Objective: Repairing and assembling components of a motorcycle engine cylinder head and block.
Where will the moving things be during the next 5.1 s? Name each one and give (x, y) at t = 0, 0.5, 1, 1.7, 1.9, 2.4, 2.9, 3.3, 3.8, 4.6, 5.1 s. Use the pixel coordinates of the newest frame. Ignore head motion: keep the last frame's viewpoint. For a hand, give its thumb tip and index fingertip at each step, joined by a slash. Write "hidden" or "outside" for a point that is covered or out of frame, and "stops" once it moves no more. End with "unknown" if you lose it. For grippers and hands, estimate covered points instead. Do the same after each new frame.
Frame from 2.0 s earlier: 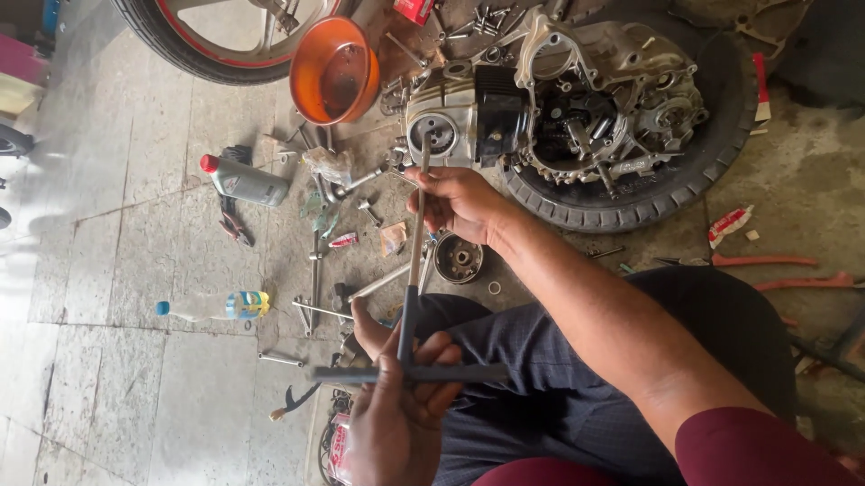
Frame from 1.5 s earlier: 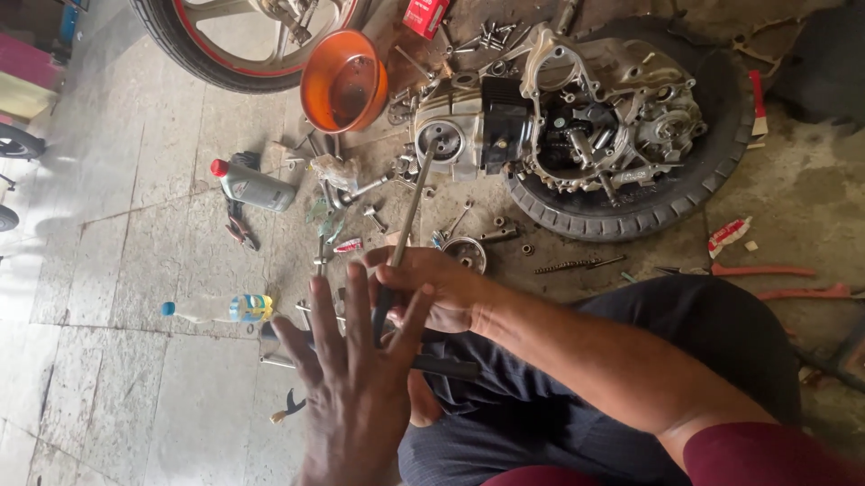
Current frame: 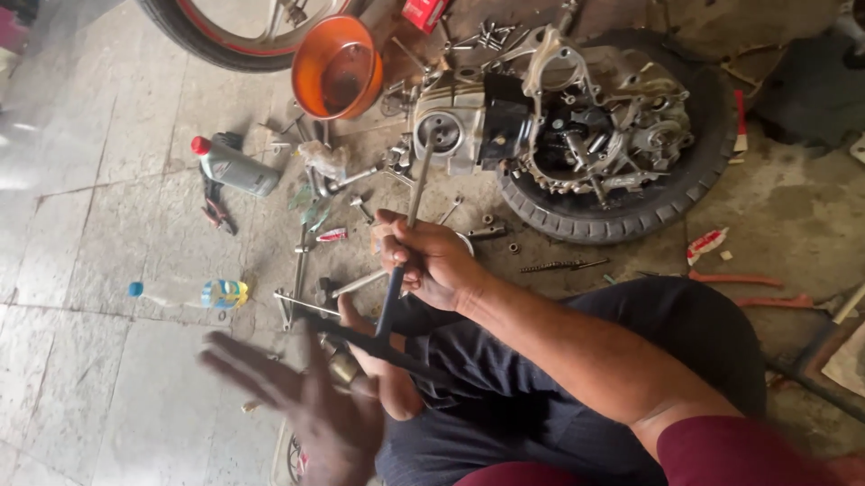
T-handle socket wrench with blue grip: (396, 277) (390, 282) (393, 292) (393, 294) (383, 293) (401, 293) (401, 297) (398, 295) (400, 295) (390, 299) (394, 300)
left hand: (372, 358)/(313, 311) (406, 398)/(341, 316) (434, 427)/(381, 343) (415, 420)/(369, 361) (406, 387)/(309, 335) (399, 381)/(388, 358) (413, 382)/(404, 365) (422, 378)/(353, 332) (414, 412)/(318, 392) (376, 339)/(412, 292) (379, 342)/(414, 292)
right hand: (403, 219)/(378, 219) (397, 217)/(374, 219) (400, 225)/(376, 225) (398, 220)/(374, 222) (399, 219)/(372, 219) (407, 215)/(379, 216) (408, 216)/(381, 216) (406, 216)/(380, 215) (405, 215)/(380, 214) (424, 205)/(431, 217) (529, 179)/(539, 192)

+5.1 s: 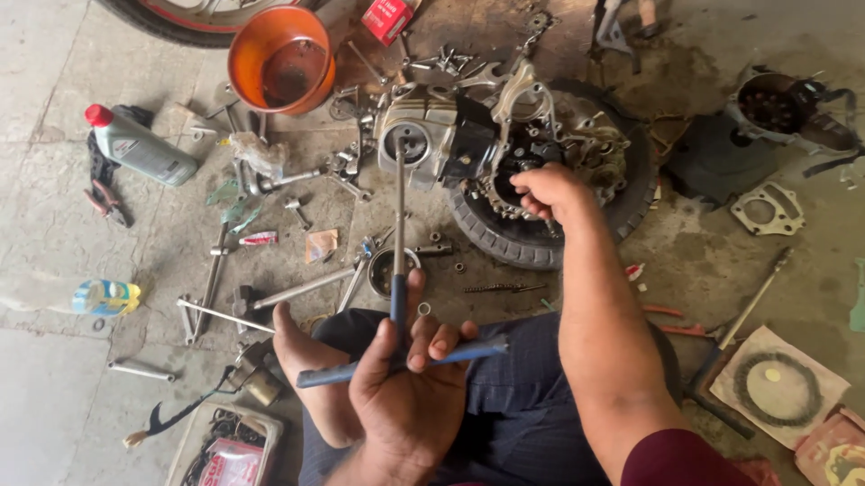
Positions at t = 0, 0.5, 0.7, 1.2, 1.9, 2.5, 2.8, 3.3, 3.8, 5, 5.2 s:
T-handle socket wrench with blue grip: (399, 279) (399, 272) (402, 271) (410, 274) (409, 291) (410, 281) (393, 271) (384, 252) (378, 268) (383, 271) (384, 271)
left hand: (382, 322)/(418, 274) (389, 315)/(420, 270) (400, 315)/(425, 265) (420, 320)/(433, 266) (406, 346)/(431, 294) (410, 330)/(434, 283) (382, 316)/(419, 274) (394, 292)/(367, 249) (294, 373)/(246, 327) (363, 386)/(352, 372) (378, 401)/(376, 377)
right hand: (514, 181)/(522, 195) (543, 191)/(553, 181) (545, 193)/(556, 186) (545, 196)/(555, 191) (433, 195)/(414, 188) (431, 191)/(416, 171) (427, 188)/(410, 171) (383, 267)/(371, 259) (389, 259)/(375, 254) (389, 247)/(378, 245) (392, 245)/(380, 245)

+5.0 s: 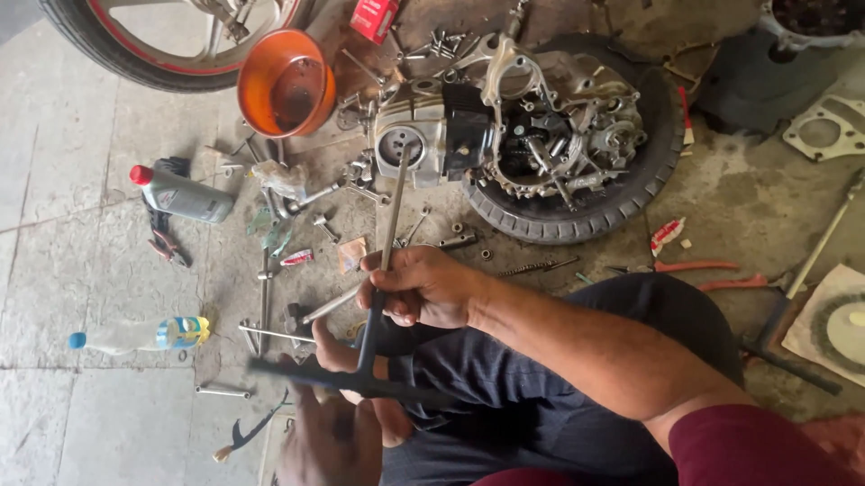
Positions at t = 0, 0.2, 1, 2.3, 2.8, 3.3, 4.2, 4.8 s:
T-handle socket wrench with blue grip: (378, 294) (380, 294) (393, 296) (395, 295) (420, 296) (413, 281) (427, 293) (391, 279)
left hand: (377, 410)/(365, 398) (397, 423)/(391, 399) (414, 416)/(402, 391) (394, 379)/(373, 328) (434, 371)/(409, 299) (376, 396)/(412, 356) (461, 347)/(437, 317) (411, 373)/(368, 311)
right hand: (377, 271)/(367, 270) (380, 269)/(369, 269) (392, 258)/(377, 259) (396, 243)/(380, 243) (407, 242)/(385, 241) (408, 218)/(387, 218) (410, 227)/(386, 224) (407, 229)/(386, 208)

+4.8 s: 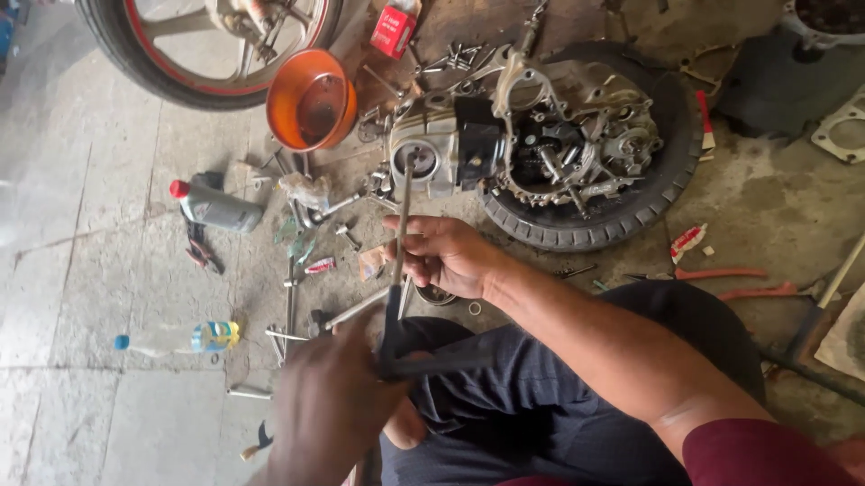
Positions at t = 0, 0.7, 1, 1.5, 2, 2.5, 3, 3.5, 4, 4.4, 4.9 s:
T-handle socket wrench with blue grip: (395, 290) (398, 294) (396, 290) (425, 301) (401, 296) (407, 296) (418, 294) (415, 302) (359, 327) (380, 322) (381, 329)
left hand: (416, 382)/(373, 323) (331, 330)/(411, 276) (375, 332)/(417, 286) (451, 361)/(428, 312) (413, 354)/(370, 314) (327, 367)/(420, 300) (401, 343)/(441, 278) (383, 364)/(401, 334) (379, 383)/(400, 373) (412, 382)/(422, 375) (424, 381)/(429, 374)
right hand: (409, 240)/(391, 221) (409, 243)/(392, 225) (410, 239)/(392, 221) (413, 242)/(393, 222) (414, 241)/(397, 221) (414, 239)/(392, 217) (421, 231)/(398, 215) (415, 231)/(416, 210) (532, 300)/(521, 243) (481, 401)/(475, 321) (450, 455)/(441, 327)

